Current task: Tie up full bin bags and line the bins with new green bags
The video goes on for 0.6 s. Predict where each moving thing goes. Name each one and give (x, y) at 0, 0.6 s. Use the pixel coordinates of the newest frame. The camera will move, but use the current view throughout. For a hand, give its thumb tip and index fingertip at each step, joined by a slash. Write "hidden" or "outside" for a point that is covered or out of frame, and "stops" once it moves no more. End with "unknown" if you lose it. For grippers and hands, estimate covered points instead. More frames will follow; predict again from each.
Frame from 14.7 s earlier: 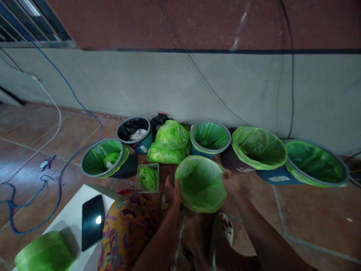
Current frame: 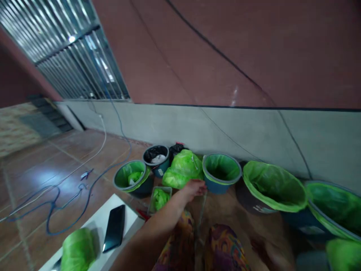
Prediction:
left hand: (205, 184)/(204, 185) (132, 174)/(131, 174)
right hand: (249, 230)/(248, 229) (169, 178)/(169, 179)

